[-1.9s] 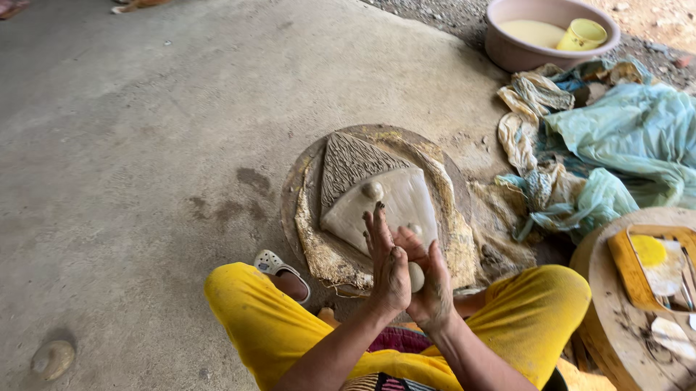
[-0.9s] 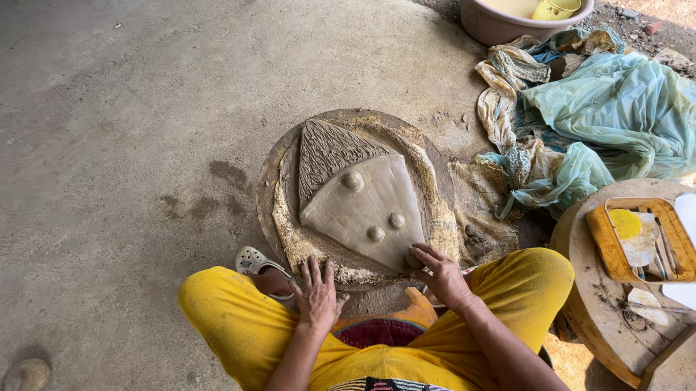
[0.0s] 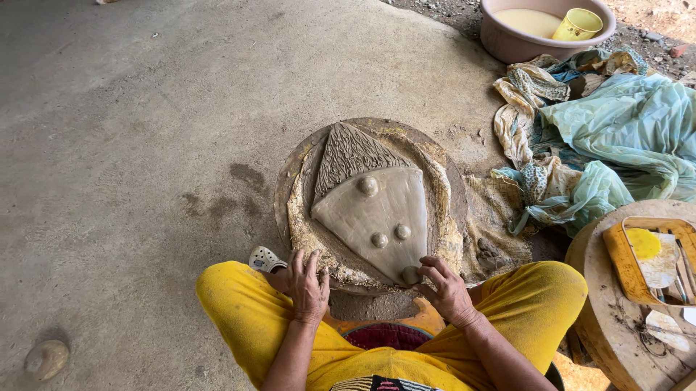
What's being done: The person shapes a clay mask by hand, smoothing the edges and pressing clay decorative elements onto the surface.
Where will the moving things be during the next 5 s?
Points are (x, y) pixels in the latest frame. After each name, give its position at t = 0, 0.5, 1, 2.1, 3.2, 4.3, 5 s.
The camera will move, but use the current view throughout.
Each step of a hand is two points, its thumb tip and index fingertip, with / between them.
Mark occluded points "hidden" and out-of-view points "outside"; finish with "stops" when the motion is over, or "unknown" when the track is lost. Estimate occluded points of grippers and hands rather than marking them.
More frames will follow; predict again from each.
small clay ball: (411, 276) (397, 284) (352, 295) (302, 134) stops
left hand: (326, 272)/(315, 253) (328, 278)/(314, 253) (371, 306)/(360, 270) (280, 261)/(274, 260) (362, 278)/(322, 276) (315, 260)/(281, 259) (313, 261)/(284, 257)
right hand: (415, 288)/(418, 269) (401, 290)/(406, 277) (374, 293)/(368, 278) (452, 252)/(466, 237) (423, 272)/(433, 269) (458, 249)/(468, 237) (455, 250)/(463, 238)

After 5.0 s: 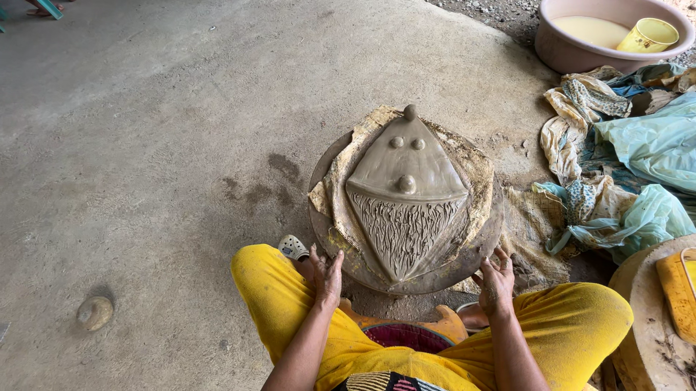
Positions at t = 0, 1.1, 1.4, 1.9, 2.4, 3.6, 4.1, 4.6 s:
small clay ball: (410, 112) (410, 112) (410, 112) (410, 112) (410, 112) (393, 278) (414, 267) (363, 297)
left hand: (341, 252)/(313, 245) (400, 292)/(392, 294) (423, 314)/(426, 307) (337, 258)/(308, 260) (288, 241)/(291, 241) (340, 274)/(358, 277) (376, 286)/(390, 296) (354, 275)/(360, 274)
right hand: (485, 259)/(496, 248) (500, 260)/(522, 246) (502, 261)/(521, 247) (477, 266)/(487, 251) (479, 270)/(485, 254) (391, 301)/(378, 273) (406, 281)/(409, 251) (428, 307)/(415, 278)

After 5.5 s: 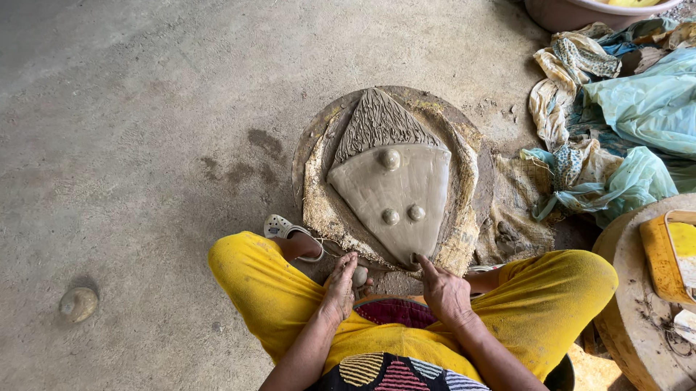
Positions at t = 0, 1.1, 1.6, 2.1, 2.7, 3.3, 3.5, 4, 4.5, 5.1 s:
small clay ball: (359, 276) (362, 275) (361, 274) (357, 273) (359, 276) (414, 273) (413, 276) (415, 282) (423, 289) (426, 289)
left hand: (353, 257)/(357, 253) (359, 256)/(365, 256) (357, 256)/(364, 254) (353, 257)/(359, 253) (358, 267)/(362, 257) (408, 285)/(407, 260) (408, 286)/(409, 265) (411, 292)/(413, 269) (417, 297)/(418, 275) (419, 298)/(422, 277)
right hand: (425, 273)/(420, 257) (426, 275)/(425, 254) (422, 277)/(420, 253) (423, 278)/(424, 256) (421, 282)/(421, 253) (430, 282)/(426, 262) (428, 283)/(422, 265) (432, 276)/(421, 274) (439, 273)/(423, 281) (443, 274)/(429, 289)

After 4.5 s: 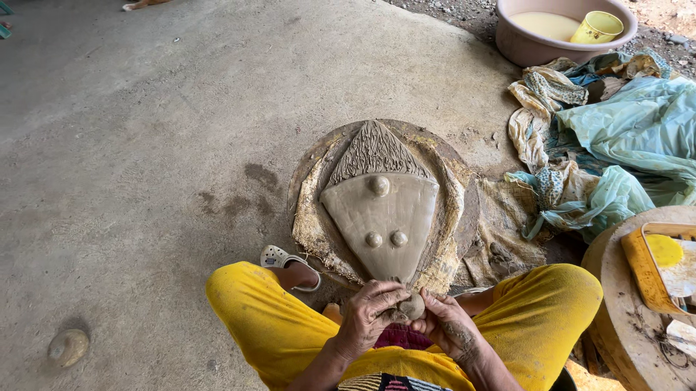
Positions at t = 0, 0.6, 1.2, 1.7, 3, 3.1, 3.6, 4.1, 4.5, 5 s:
small clay ball: (411, 306) (414, 306) (399, 279) (385, 280) (388, 280) (388, 280) (385, 280) (386, 274) (411, 274) (411, 274)
left hand: (406, 313)/(405, 291) (407, 314)/(408, 293) (355, 277)/(320, 264) (356, 280)/(321, 265) (356, 270)/(325, 254) (384, 286)/(374, 264) (389, 285)/(371, 254) (339, 268)/(327, 251) (398, 266)/(399, 241) (435, 273)/(429, 236)
right hand: (426, 289)/(412, 298) (430, 290)/(417, 306) (404, 287)/(393, 270) (393, 291)/(379, 270) (407, 290)/(403, 259) (410, 293)/(407, 266) (390, 290)/(391, 268) (385, 287)/(373, 272) (433, 264)/(432, 233) (449, 258)/(454, 231)

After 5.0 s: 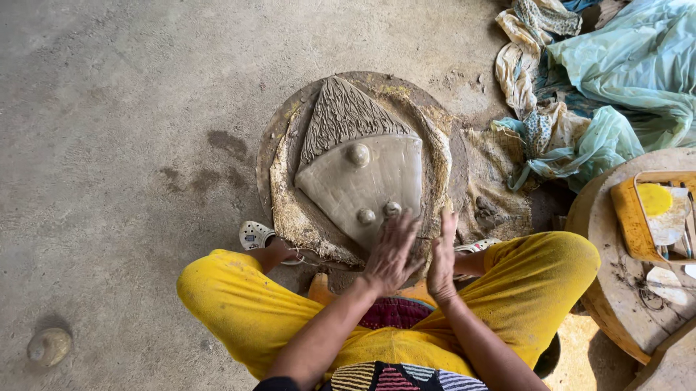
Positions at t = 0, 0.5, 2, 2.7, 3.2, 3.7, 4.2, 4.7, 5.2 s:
round pottery turntable with sack cover: (362, 173) (362, 173) (362, 173) (362, 173) (362, 173) (362, 173) (362, 173) (362, 173) (310, 152)
bearded clay mask: (361, 171) (361, 171) (361, 171) (361, 171) (361, 171) (361, 171) (361, 171) (361, 171) (310, 150)
left hand: (427, 255)/(420, 218) (405, 284)/(394, 239) (330, 241)/(296, 229) (331, 243)/(296, 231) (330, 241)/(298, 229) (323, 239)/(290, 226) (320, 242)/(288, 228) (323, 242)/(288, 229) (266, 240)/(241, 258)
right hand: (441, 240)/(446, 210) (406, 246)/(415, 213) (438, 247)/(423, 223) (429, 273)/(417, 246) (416, 280)/(417, 251) (418, 279)/(412, 251) (391, 251)/(407, 219) (389, 245)/(401, 212) (554, 240)/(554, 242)

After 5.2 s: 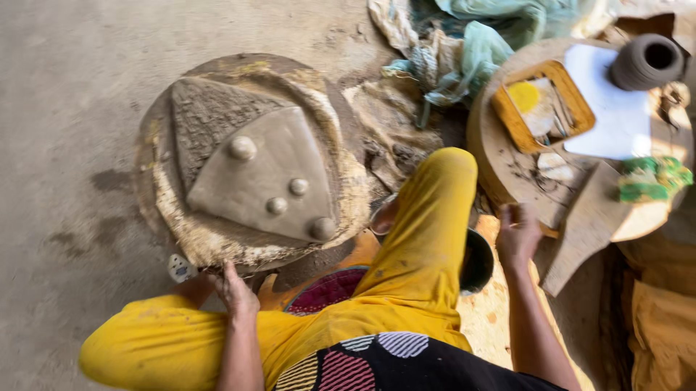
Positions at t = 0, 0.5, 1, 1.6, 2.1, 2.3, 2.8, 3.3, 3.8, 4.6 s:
small clay ball: (322, 228) (322, 228) (322, 228) (322, 228) (322, 228) (322, 228) (412, 190) (400, 207) (397, 217) (389, 225)
round pottery turntable with sack cover: (250, 163) (302, 167) (313, 170) (313, 171) (309, 170) (312, 170) stops
bearded clay mask: (252, 161) (300, 163) (311, 167) (315, 165) stops
left hand: (227, 259)/(207, 281) (280, 253)/(257, 265) (272, 257)/(253, 263) (247, 233)/(228, 241) (250, 233)/(224, 248) (256, 228)/(226, 244) (248, 235)/(228, 244) (248, 234)/(235, 241) stops
right hand: (504, 206)/(505, 207) (449, 279)/(451, 279) (451, 285)/(454, 285) (465, 302)/(467, 302) (514, 333)/(516, 332) (582, 313)/(585, 313) (411, 201)/(398, 175) (390, 227)/(385, 211) (387, 243)/(386, 204) (383, 246)/(382, 217)

